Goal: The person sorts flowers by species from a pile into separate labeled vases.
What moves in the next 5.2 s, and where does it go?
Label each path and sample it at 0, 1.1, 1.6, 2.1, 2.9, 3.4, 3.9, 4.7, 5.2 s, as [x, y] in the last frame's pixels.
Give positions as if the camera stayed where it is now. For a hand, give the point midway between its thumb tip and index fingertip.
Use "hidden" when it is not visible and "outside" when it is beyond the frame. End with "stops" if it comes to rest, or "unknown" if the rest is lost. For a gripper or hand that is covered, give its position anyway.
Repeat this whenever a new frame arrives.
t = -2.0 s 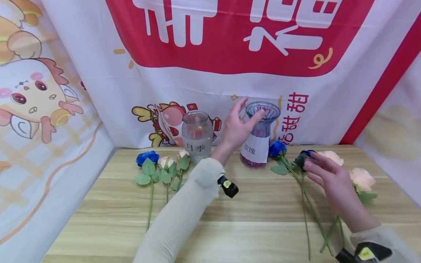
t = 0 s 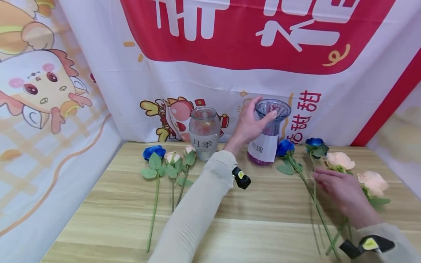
blue rose: [316, 152] [352, 120] [368, 118] [384, 117] [390, 110] [390, 97] [362, 82] [337, 76] [301, 88]
right hand: [307, 170] [324, 126] unknown

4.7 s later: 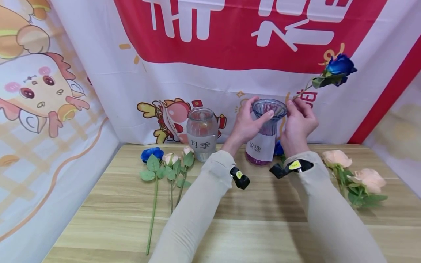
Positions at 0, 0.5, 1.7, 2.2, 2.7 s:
blue rose: [332, 75] [297, 87] [303, 93] stops
right hand: [287, 97] [278, 101] [316, 139] [304, 164] [300, 174]

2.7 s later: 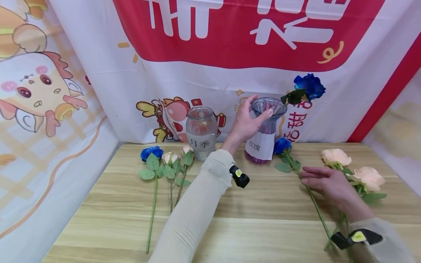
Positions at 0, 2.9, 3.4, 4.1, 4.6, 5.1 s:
blue rose with long stem: [289, 159] hidden hidden [374, 132] [385, 132] [395, 133]

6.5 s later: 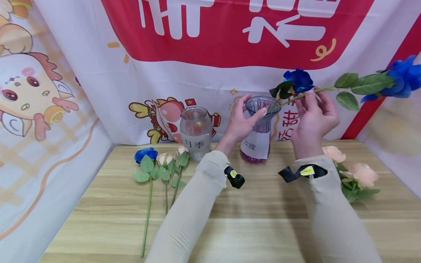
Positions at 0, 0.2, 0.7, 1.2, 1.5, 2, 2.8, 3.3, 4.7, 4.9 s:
blue rose with long stem: [370, 84] [354, 82] [317, 84] [297, 93] stops
left hand: [254, 101] [254, 101] [254, 101] [254, 101] [253, 101] [253, 101] [203, 129] [161, 143] [147, 182] [148, 184]
right hand: [309, 89] [297, 90] [277, 101] [276, 122] [269, 132] [265, 133] unknown

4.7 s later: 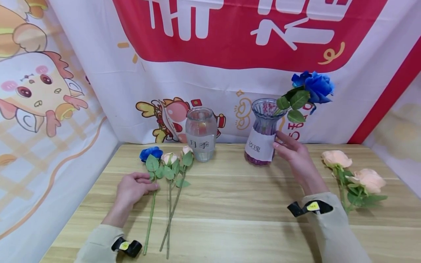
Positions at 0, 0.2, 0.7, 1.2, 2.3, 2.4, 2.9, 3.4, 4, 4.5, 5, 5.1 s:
blue rose with long stem: [154, 168] [154, 168] [155, 168] [147, 160] [132, 127] [134, 123] [148, 109] [160, 98] [173, 92] [186, 92] [204, 79] [208, 77]
left hand: [152, 181] [153, 182] [153, 184] [147, 175] [152, 139] [155, 134] [170, 114] [186, 100] [200, 92] [213, 93] [228, 90] [232, 89]

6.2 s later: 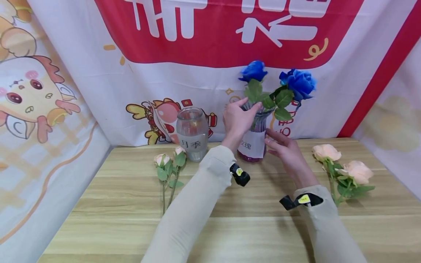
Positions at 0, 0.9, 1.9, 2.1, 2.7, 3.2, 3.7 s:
left hand: [249, 99] [189, 105] [182, 111] stops
right hand: [264, 132] [262, 132] [263, 133] [264, 134] [308, 138] [332, 151] [337, 169]

